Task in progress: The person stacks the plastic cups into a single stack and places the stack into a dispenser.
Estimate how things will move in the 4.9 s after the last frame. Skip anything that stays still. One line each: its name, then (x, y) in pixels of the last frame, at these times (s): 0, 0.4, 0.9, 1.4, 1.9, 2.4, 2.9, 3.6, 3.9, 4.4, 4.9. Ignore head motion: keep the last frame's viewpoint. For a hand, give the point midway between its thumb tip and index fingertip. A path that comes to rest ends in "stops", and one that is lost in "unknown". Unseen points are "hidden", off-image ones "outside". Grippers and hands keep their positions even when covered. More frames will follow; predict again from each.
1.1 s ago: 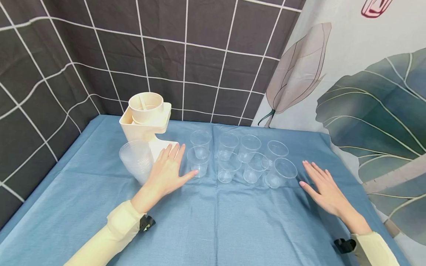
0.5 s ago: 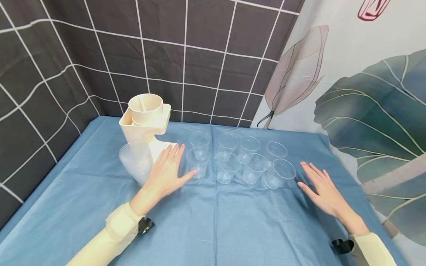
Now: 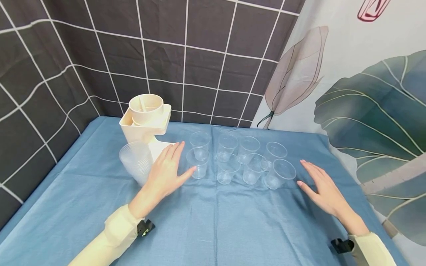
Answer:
left hand: (191, 156) (191, 155) (181, 151) (157, 142) (141, 145) (136, 150) (137, 155) stops
right hand: (303, 174) (303, 170) (304, 168) (302, 166) (299, 165) (298, 168) (296, 170) (292, 174) (291, 175) (287, 173) (286, 171)

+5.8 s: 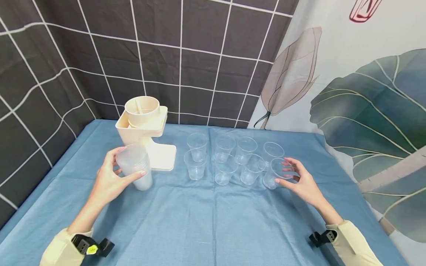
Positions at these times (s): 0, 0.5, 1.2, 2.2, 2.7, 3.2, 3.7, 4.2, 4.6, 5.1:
clear plastic cup: (278, 174) (280, 173) (281, 171) (280, 169) (278, 166) (273, 162) (273, 160) (264, 157) (257, 157) (248, 156)
right hand: (284, 169) (286, 169) (287, 168) (285, 164) (282, 160) (278, 155) (276, 153) (267, 150) (260, 149) (250, 148)

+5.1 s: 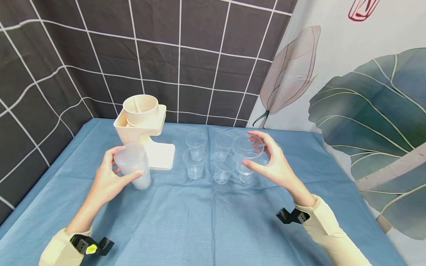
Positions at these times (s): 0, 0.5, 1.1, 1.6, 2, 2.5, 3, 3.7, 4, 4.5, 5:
clear plastic cup: (247, 154) (237, 154) (226, 153) (216, 150) (208, 149) (201, 150) (193, 151) (182, 148) (180, 145) (171, 146) (162, 145)
right hand: (249, 147) (238, 148) (228, 146) (218, 143) (212, 142) (204, 144) (197, 145) (185, 142) (183, 140) (173, 140) (164, 139)

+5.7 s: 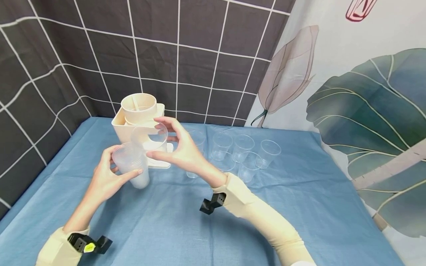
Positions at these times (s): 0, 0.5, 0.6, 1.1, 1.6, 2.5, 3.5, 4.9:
clear plastic cup: (152, 141) (145, 139) (142, 139) (133, 139) (127, 142) (124, 148) (126, 152) (129, 158)
right hand: (154, 135) (147, 132) (145, 132) (136, 134) (129, 137) (126, 140) (127, 144) (130, 149)

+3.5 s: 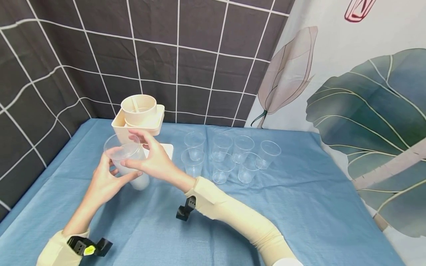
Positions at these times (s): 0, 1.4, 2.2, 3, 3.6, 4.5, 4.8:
right hand: (127, 146) (130, 150) (130, 151) (131, 151) (141, 151) (164, 151) (172, 152)

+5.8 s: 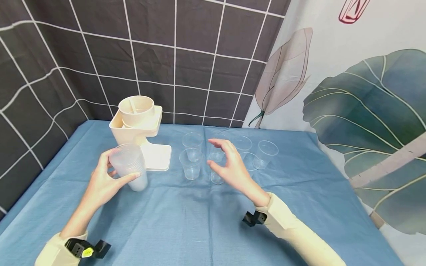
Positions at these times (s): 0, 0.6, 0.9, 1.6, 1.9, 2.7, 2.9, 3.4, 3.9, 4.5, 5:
right hand: (211, 152) (228, 148) (235, 147) (248, 151) (250, 153) (253, 160) (253, 161) stops

